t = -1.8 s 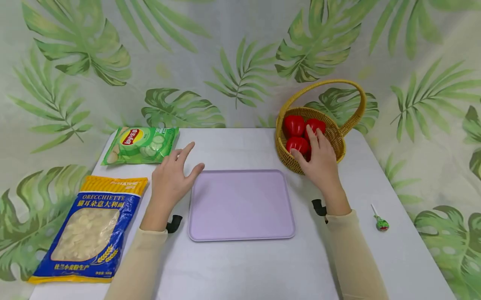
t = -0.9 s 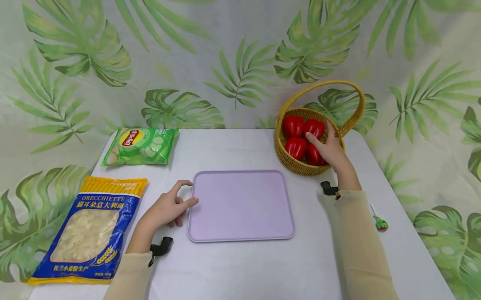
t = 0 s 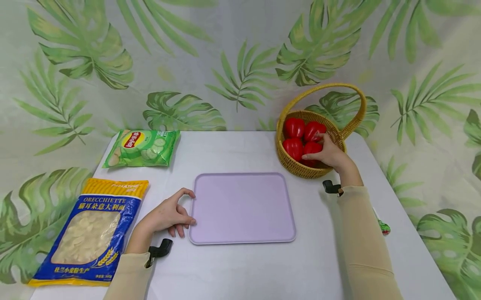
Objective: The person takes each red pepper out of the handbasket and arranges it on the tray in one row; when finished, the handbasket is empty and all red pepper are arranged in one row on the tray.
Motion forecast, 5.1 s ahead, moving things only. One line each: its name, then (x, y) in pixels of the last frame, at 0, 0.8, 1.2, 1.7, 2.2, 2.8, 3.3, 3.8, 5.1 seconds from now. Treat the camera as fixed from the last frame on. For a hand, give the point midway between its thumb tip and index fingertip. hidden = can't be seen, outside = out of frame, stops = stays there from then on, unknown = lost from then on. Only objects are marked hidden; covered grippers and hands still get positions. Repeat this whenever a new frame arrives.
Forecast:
red bell pepper: (313, 154) (314, 151) (316, 149) (310, 147) (270, 153) (231, 167) (210, 181) (203, 182) (204, 185)
right hand: (312, 145) (312, 147) (316, 145) (311, 142) (273, 151) (233, 165) (210, 179) (203, 181) (273, 139)

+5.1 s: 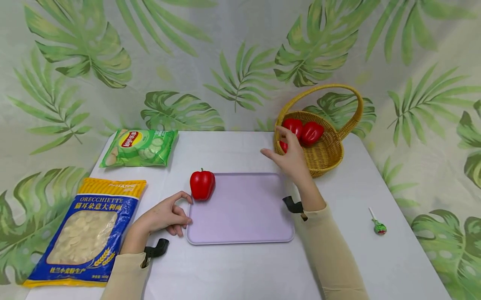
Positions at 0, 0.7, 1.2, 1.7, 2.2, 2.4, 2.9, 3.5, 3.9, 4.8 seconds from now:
red bell pepper: (286, 148) (286, 148) (286, 148) (290, 149) (290, 149) (290, 148) (290, 149) (294, 147) (296, 140) (247, 166)
right hand: (271, 139) (297, 135) (295, 139) (293, 141) (293, 142) (293, 143) (293, 143) (298, 139) (301, 134) (252, 159)

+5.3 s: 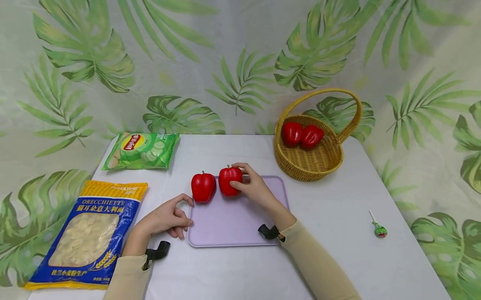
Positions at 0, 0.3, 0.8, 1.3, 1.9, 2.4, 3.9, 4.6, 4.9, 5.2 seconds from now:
right hand: (235, 174) (232, 177) (233, 176) (259, 156) (317, 118) (323, 114) (316, 128) (315, 129) stops

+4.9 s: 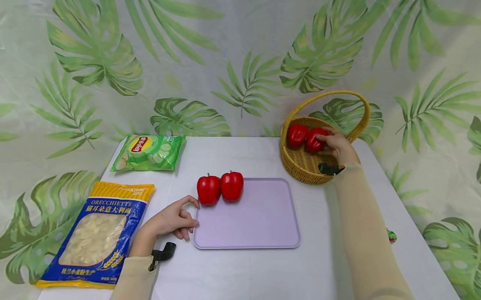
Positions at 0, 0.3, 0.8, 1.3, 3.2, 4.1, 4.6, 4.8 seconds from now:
red bell pepper: (316, 140) (315, 140) (318, 138) (317, 136) (255, 185) stops
right hand: (321, 131) (318, 131) (322, 129) (321, 128) (259, 175) (311, 130) (313, 118) (310, 120)

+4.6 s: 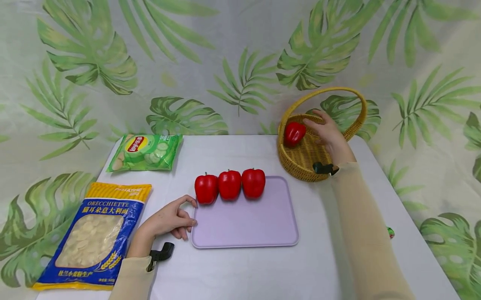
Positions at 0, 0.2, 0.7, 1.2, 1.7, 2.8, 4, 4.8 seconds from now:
red bell pepper: (295, 134) (295, 134) (294, 134) (294, 134) (294, 134) (303, 126) (285, 171) (277, 183)
right hand: (311, 116) (308, 118) (303, 123) (302, 125) (302, 126) (312, 120) (293, 161) (283, 174)

